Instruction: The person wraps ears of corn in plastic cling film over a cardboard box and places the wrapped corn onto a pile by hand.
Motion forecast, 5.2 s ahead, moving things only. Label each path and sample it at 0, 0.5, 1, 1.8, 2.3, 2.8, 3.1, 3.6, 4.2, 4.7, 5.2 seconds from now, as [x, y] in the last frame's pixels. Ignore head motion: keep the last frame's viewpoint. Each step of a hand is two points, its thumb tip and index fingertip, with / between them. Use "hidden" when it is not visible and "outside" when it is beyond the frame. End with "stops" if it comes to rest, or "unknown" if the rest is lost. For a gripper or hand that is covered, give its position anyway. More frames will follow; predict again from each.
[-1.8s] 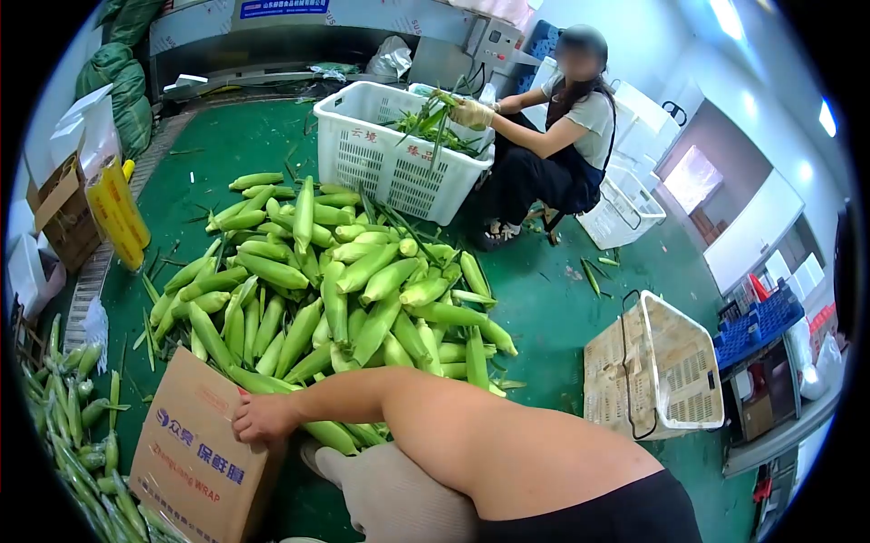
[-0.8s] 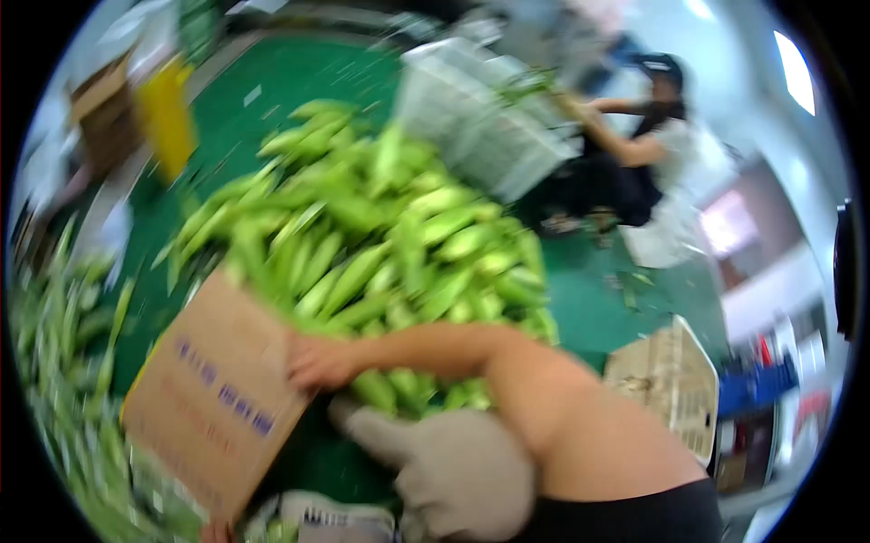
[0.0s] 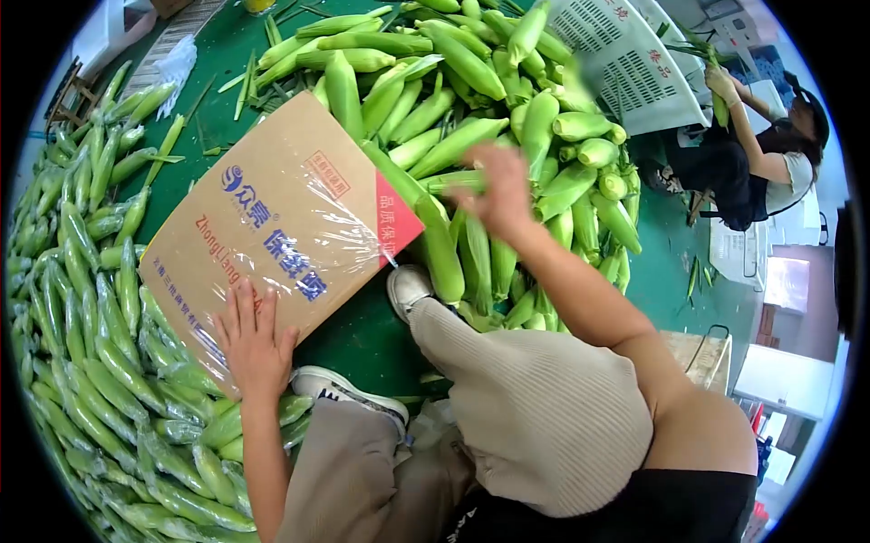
ear of corn in green husk: hidden [541, 118] [217, 278] [253, 278] [245, 287] [231, 297] [239, 295] [254, 315] [243, 293] [335, 366] [317, 423]
left hand: [292, 329]/[268, 289] [294, 338]/[271, 300] [294, 344]/[268, 313] [256, 316]/[232, 267] [254, 313]/[224, 266] [268, 390]/[224, 357] [234, 369]/[218, 359] [253, 322]/[220, 293] [235, 304]/[216, 275] [330, 401]/[319, 367] [307, 449]/[295, 404]
right hand: [455, 190]/[476, 161] [536, 116]/[540, 106] [285, 251]/[216, 238] [388, 263]/[346, 254] [276, 254]/[259, 236] [277, 291]/[243, 254] [289, 294]/[253, 251] [285, 310]/[237, 263] [239, 300]/[238, 264] [238, 308]/[199, 282] [376, 421]/[343, 391]

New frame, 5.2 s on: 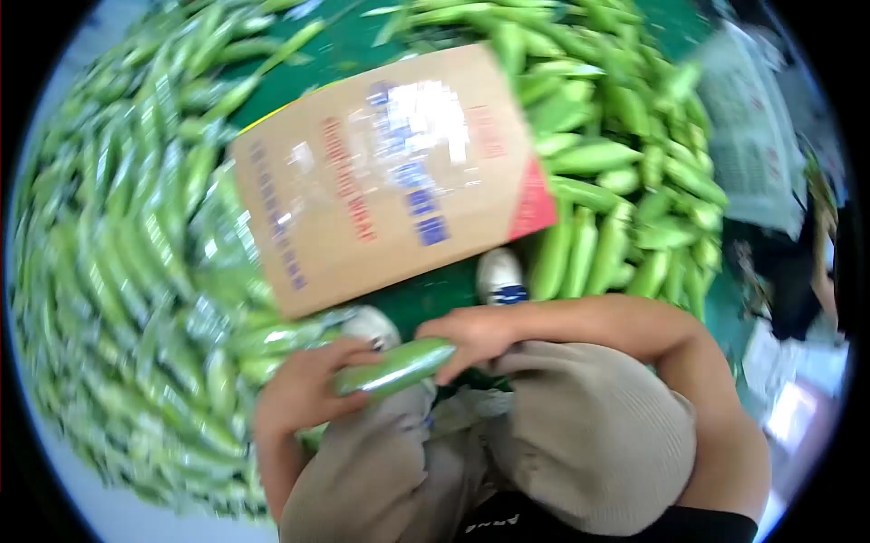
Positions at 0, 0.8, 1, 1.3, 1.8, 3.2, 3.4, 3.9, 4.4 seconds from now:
ear of corn in green husk: [381, 373] [128, 491] hidden hidden hidden hidden hidden hidden hidden
ear of corn in green husk: hidden hidden hidden [700, 185] [664, 91] [329, 148] [350, 139] [338, 161] [366, 184]
left hand: [364, 398]/[368, 346] [130, 461]/[118, 438] [228, 332]/[214, 312] [317, 275]/[308, 258] [300, 260]/[284, 241] [286, 218]/[256, 189] [256, 218]/[252, 207] [309, 130]/[295, 109] [348, 192]/[348, 151]
right hand: [443, 390]/[414, 349] [452, 247]/[436, 204] [600, 149]/[605, 123] [672, 193]/[683, 167] [671, 99]/[700, 81] [372, 159]/[357, 115] [395, 163]/[379, 116] [355, 168]/[354, 117] [355, 181]/[362, 155]

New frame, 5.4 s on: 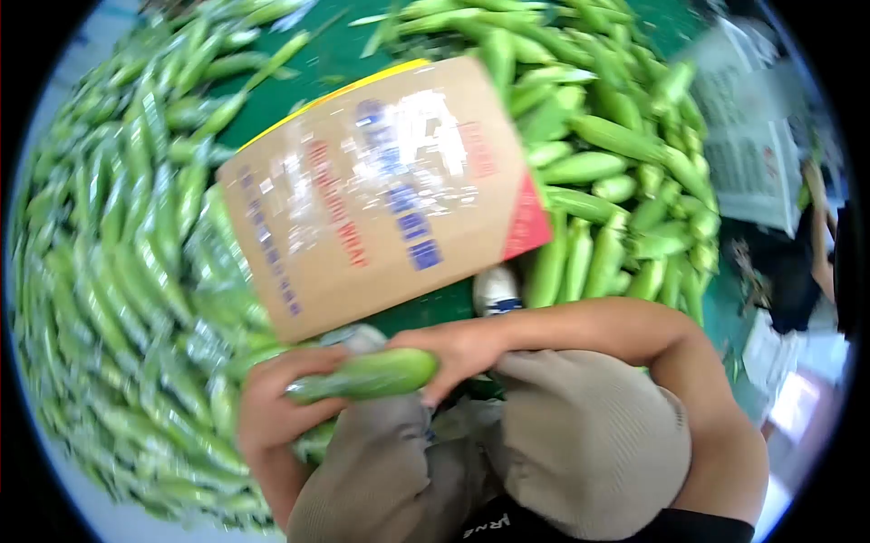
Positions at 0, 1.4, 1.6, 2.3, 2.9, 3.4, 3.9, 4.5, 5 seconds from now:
ear of corn in green husk: [364, 376] hidden [368, 334] stops
ear of corn in green husk: hidden [713, 118] [330, 131] [337, 151] [316, 163] [349, 245] [333, 173] [382, 257] [394, 374]
left hand: [336, 405]/[326, 353] [328, 270]/[305, 230] [327, 271]/[306, 235] [330, 190]/[323, 127] [284, 242]/[266, 229] [337, 251]/[320, 220] [329, 194]/[330, 140] [383, 295]/[383, 251] [377, 405]/[390, 348]
right hand: [422, 401]/[381, 351] [685, 160]/[692, 135] [411, 157]/[362, 91] [459, 174]/[442, 162] [374, 177]/[349, 126] [389, 253]/[361, 192] [344, 190]/[348, 146] [326, 201]/[291, 179] [437, 391]/[392, 339]

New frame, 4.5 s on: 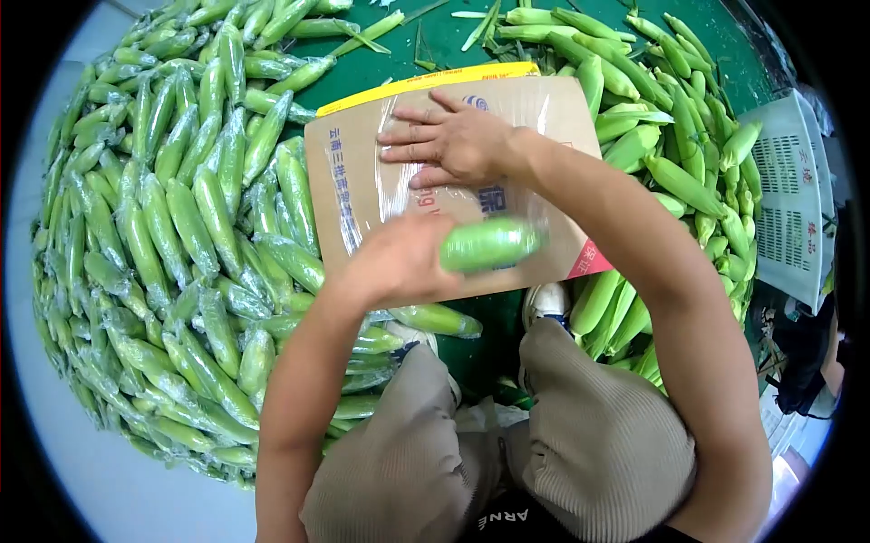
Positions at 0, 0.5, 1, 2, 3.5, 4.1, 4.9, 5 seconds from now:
ear of corn in green husk: [465, 250] [449, 363] [388, 285] [218, 451] hidden hidden hidden hidden
ear of corn in green husk: hidden hidden hidden hidden [446, 122] [444, 129] [417, 126] [420, 130]
left hand: [459, 286]/[466, 244] [424, 389]/[450, 338] [436, 353]/[433, 295] [229, 450]/[208, 464] [427, 158]/[431, 96] [424, 164]/[436, 103] [365, 210]/[343, 176] [359, 194]/[350, 176]
right hand: [417, 183]/[385, 153] [488, 387]/[455, 329] [451, 362]/[432, 282] [245, 525]/[190, 497] [573, 187]/[559, 143] [557, 106]/[574, 74] [471, 155]/[467, 103] [476, 157]/[471, 108]

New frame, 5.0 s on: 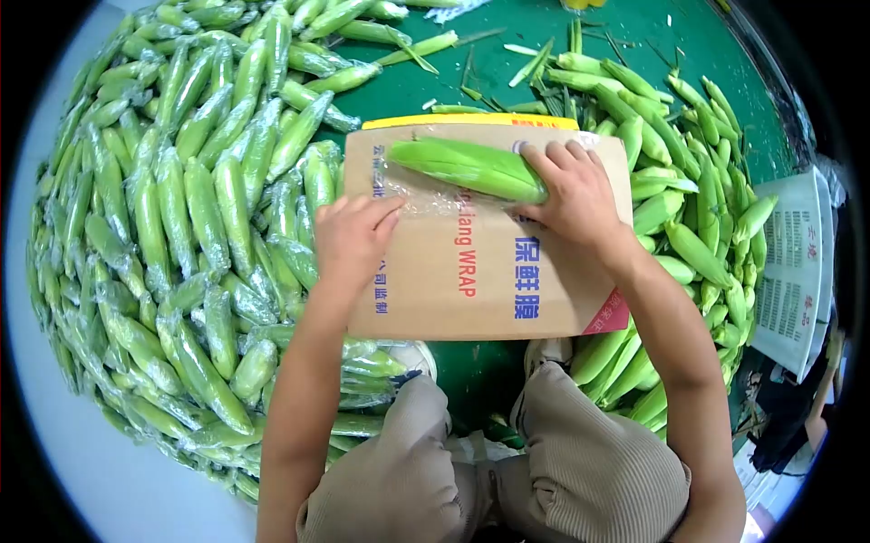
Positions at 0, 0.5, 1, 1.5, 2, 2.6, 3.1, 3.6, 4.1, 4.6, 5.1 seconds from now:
ear of corn in green husk: [472, 168] [467, 275] [469, 161] [497, 274] [468, 423] [416, 405] [157, 417] hidden hidden hidden hidden
ear of corn in green husk: [650, 303] [650, 303] [650, 303] [650, 303] [650, 303] hidden hidden [645, 300] [624, 206] [494, 174] [498, 182]
left hand: [396, 220]/[390, 200] [464, 298]/[461, 267] [461, 178]/[481, 139] [471, 301]/[479, 256] [435, 444]/[457, 407] [498, 437]/[485, 371] [162, 427]/[145, 419] [442, 273]/[449, 229] [443, 291]/[445, 249] [482, 214]/[493, 149] [477, 209]/[498, 156]
right hand: [521, 206]/[527, 157] [513, 307]/[507, 247] [493, 202]/[506, 149] [463, 235]/[430, 185] [495, 439]/[472, 380] [497, 330]/[460, 313] [678, 262]/[680, 250] [643, 322]/[656, 294] [618, 252]/[632, 173] [563, 214]/[553, 159] [584, 194]/[583, 179]

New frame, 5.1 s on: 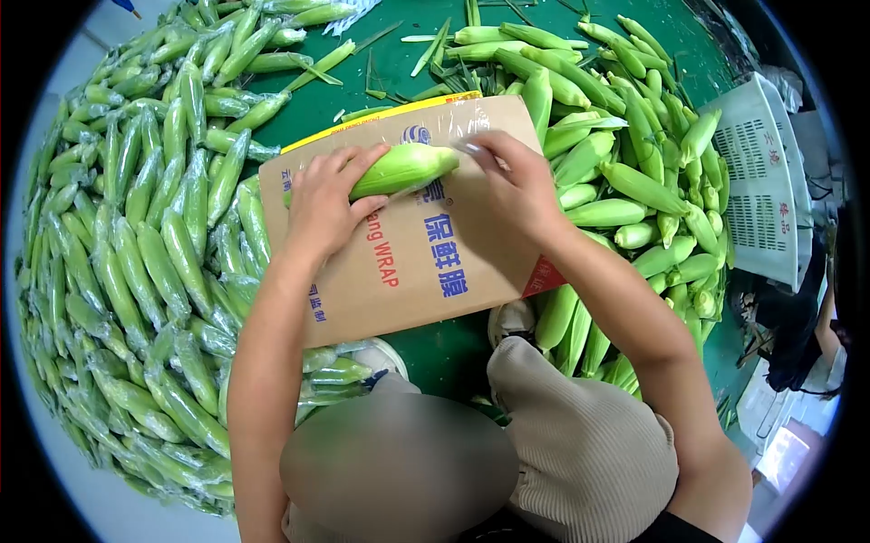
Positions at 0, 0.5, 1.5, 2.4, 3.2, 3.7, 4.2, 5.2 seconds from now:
ear of corn in green husk: [387, 172] [362, 170] [354, 169] [446, 408] [398, 381] hidden hidden hidden
ear of corn in green husk: hidden hidden hidden [645, 189] [645, 189] [645, 189] [645, 189] [347, 185]
left hand: [378, 203]/[382, 148] [305, 236]/[294, 226] [372, 203]/[368, 154] [427, 440]/[435, 407] [319, 337]/[323, 304] unknown
right hand: [466, 158]/[464, 144] [409, 195]/[401, 147] [400, 193]/[394, 143] [437, 386]/[405, 343] [393, 337]/[356, 338] unknown

